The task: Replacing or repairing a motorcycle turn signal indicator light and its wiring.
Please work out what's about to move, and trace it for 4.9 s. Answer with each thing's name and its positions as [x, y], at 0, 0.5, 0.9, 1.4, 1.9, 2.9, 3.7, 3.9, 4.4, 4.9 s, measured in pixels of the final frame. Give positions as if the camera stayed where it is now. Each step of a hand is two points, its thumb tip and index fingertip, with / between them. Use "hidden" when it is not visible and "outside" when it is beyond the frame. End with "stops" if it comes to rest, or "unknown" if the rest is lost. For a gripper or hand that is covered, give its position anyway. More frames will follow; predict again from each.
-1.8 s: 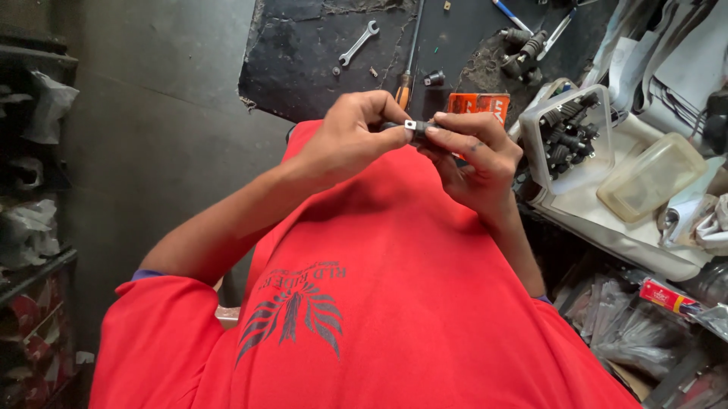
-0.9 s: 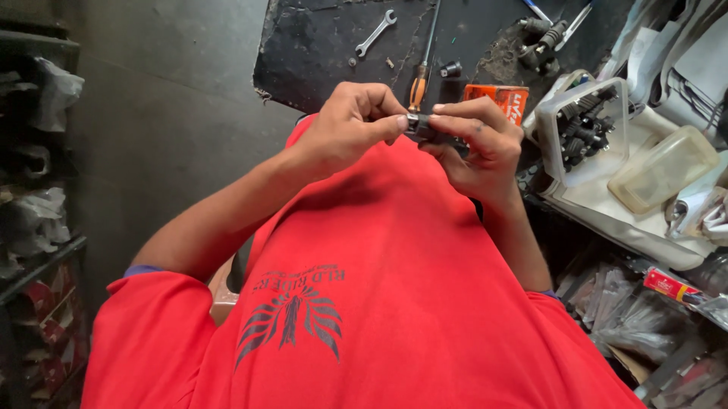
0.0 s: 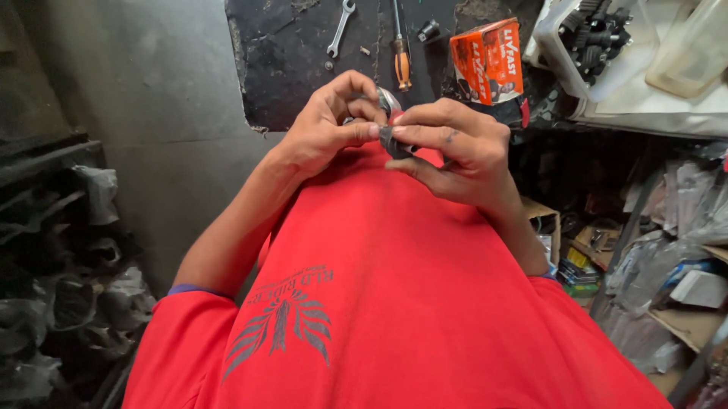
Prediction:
chrome and black turn signal lamp with wire: [389, 105] [353, 89] [360, 77] [366, 54] [372, 30] [394, 67] [401, 68] [396, 78] [391, 55] [417, 79]
long black rubber indicator stem with threaded bolt: [395, 141] [394, 144] [529, 49] [447, 93] [437, 86] [459, 65] [451, 71] [486, 52] hidden hidden
left hand: [379, 129]/[379, 102] [375, 142]/[373, 129] [394, 107]/[403, 99] [391, 85]/[398, 80] [375, 59]/[384, 54] [418, 61]/[408, 38] [373, 37]/[375, 40] [371, 48]/[376, 47] [374, 52]/[374, 47] [406, 62]/[400, 56]
right hand: [388, 162]/[399, 130] [388, 163]/[400, 132] [537, 53]/[541, 23] [411, 82]/[411, 76] [443, 41]/[437, 44] [429, 43]/[429, 49] [419, 65]/[428, 58] [465, 55]/[485, 25] outside [475, 102]/[534, 93]

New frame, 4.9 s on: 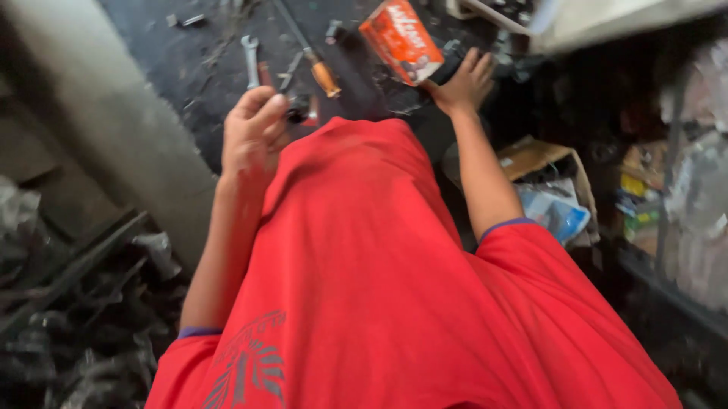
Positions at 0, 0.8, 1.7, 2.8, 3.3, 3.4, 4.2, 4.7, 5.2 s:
chrome and black turn signal lamp with wire: [300, 110] [308, 109] [311, 109] [305, 70] [261, 54] [261, 62] [265, 74] [268, 72] [244, 82]
red-handled wire cutter: hidden hidden [320, 87] [338, 44] [366, 43] [360, 64] [341, 80] [345, 76] [345, 87]
left hand: [280, 101]/[273, 97] [293, 107]/[289, 108] [285, 90]/[287, 88] [321, 60]/[303, 54] [301, 57]/[294, 53] [303, 58]/[297, 54] [307, 81]/[302, 88] [302, 79]/[300, 75] [290, 87]/[286, 86]
right hand: [417, 81]/[479, 47] [430, 82]/[466, 41] [321, 117]/[295, 98] [343, 62]/[310, 26] [371, 73]/[342, 29] [368, 93]/[331, 46] [359, 115]/[328, 88] [361, 105]/[328, 77] [359, 106]/[313, 54]

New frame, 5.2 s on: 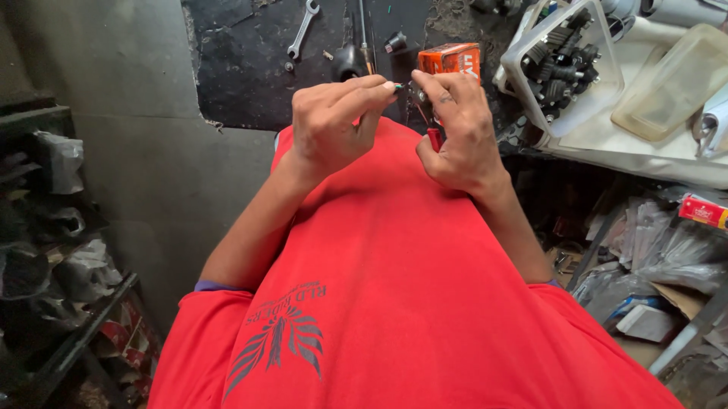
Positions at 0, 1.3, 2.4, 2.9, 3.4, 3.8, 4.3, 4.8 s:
chrome and black turn signal lamp with wire: [347, 64] [346, 81] [350, 83] [367, 89] [365, 96] [364, 96] [317, 92] [313, 91]
red-handled wire cutter: [425, 114] [423, 123] [435, 114] [438, 150] [440, 156] [485, 98] [500, 103] [497, 100]
left hand: [386, 91]/[387, 90] [384, 101]/[387, 96] [385, 104]/[387, 98] [388, 127]/[393, 128] [387, 133]/[397, 134] [385, 128]/[383, 119] [329, 119]/[328, 111] [308, 114]/[306, 118]
right hand: [427, 136]/[419, 72] [425, 131]/[420, 79] [439, 120]/[433, 80] [436, 178]/[413, 118] [437, 176]/[413, 128] [462, 108]/[480, 62] [519, 89]/[527, 77] [487, 56]/[499, 54]

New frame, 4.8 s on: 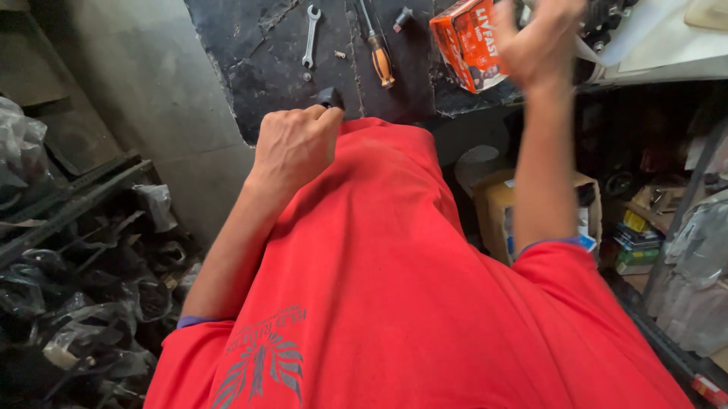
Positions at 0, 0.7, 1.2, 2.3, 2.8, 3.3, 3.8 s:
chrome and black turn signal lamp with wire: [328, 99] [375, 115] hidden [472, 109] [437, 150] [463, 130] [432, 169]
short black rubber indicator stem with metal tab: [403, 19] [403, 19] [403, 19] [416, 31] [406, 80] [391, 156] hidden
left hand: [328, 122]/[327, 125] [315, 89]/[312, 61] [363, 95]/[360, 98] [411, 19]/[419, 19] [430, 130]/[445, 117] [428, 146]/[417, 148] [396, 146]/[407, 135]
right hand: [497, 7]/outside [373, 100]/[372, 109] [370, 107]/[365, 105] [499, 120]/[490, 120] [471, 119]/[463, 130] [443, 145]/[446, 143] [442, 138]/[439, 142]

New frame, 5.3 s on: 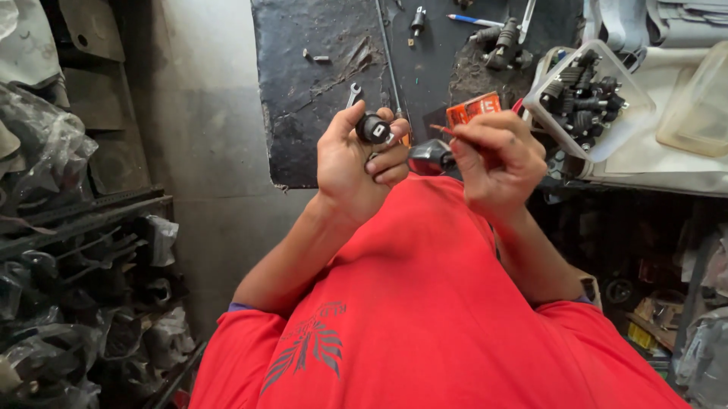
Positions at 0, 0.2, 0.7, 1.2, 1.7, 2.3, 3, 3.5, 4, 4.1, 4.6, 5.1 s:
chrome and black turn signal lamp with wire: [430, 157] [425, 159] [425, 152] [424, 146] [413, 142] [412, 143] [433, 142] [491, 146] [539, 129] [542, 130] [537, 115] [462, 60]
long black rubber indicator stem with threaded bolt: [419, 19] [419, 19] [419, 19] [419, 19] [419, 19] [419, 19] hidden hidden hidden hidden hidden [405, 78]
short black rubber indicator stem with metal tab: [374, 128] [381, 130] [388, 134] [397, 129] [433, 136] [434, 129] [409, 115] [371, 123] [379, 107] stops
left hand: [356, 102]/[380, 117] [363, 104]/[389, 122] [368, 106]/[390, 121] [417, 129]/[411, 112] [457, 152]/[435, 114] [454, 141]/[429, 118] [390, 110]/[397, 101] [367, 111]/[367, 124] [365, 103]/[366, 114] [382, 88]/[379, 97] [422, 21]/[400, 17] [406, 97]/[406, 64]
right hand: [452, 136]/[462, 130] [435, 149]/[440, 146] [430, 152]/[422, 141] [428, 143]/[443, 132] [449, 137]/[464, 125] [456, 145]/[471, 127] [437, 142]/[453, 130] [536, 132]/[548, 124] [630, 113]/[646, 109] [623, 110]/[634, 108] [580, 127]/[594, 126] [476, 87]/[481, 76]

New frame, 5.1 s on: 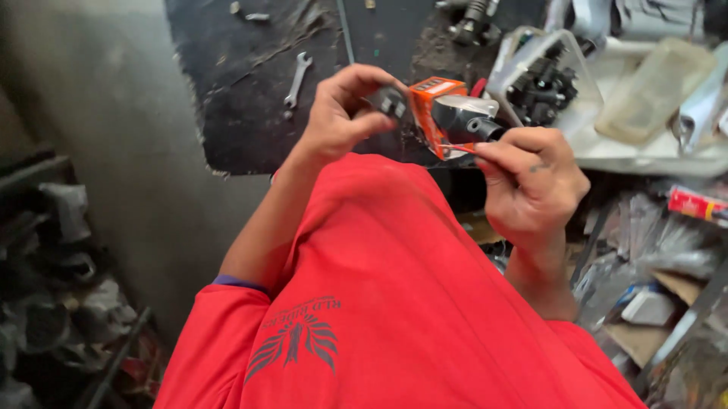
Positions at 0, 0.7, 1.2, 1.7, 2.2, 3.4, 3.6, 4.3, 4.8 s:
chrome and black turn signal lamp with wire: [464, 117] [382, 189] [370, 203] [353, 188] [358, 190] [382, 222] [412, 233] [380, 221] [400, 215]
long black rubber indicator stem with threaded bolt: [388, 102] [337, 180] [338, 201] [321, 216] [332, 212] [338, 218] [339, 229] [345, 227] [355, 247]
left hand: [388, 121]/[388, 82] [333, 199]/[336, 161] [328, 217]/[337, 177] [324, 229]/[326, 192] [330, 220]/[336, 189] [328, 222]/[337, 200] [330, 221]/[334, 217] [344, 218]/[323, 218] [345, 258]/[357, 220]
right hand: [476, 147]/[486, 145] [393, 198]/[382, 198] [368, 220]/[363, 219] [385, 211]/[382, 206] [366, 214]/[380, 193] [365, 244]/[379, 250] [365, 250]/[379, 279] [367, 239]/[400, 263] [384, 271]/[395, 245]

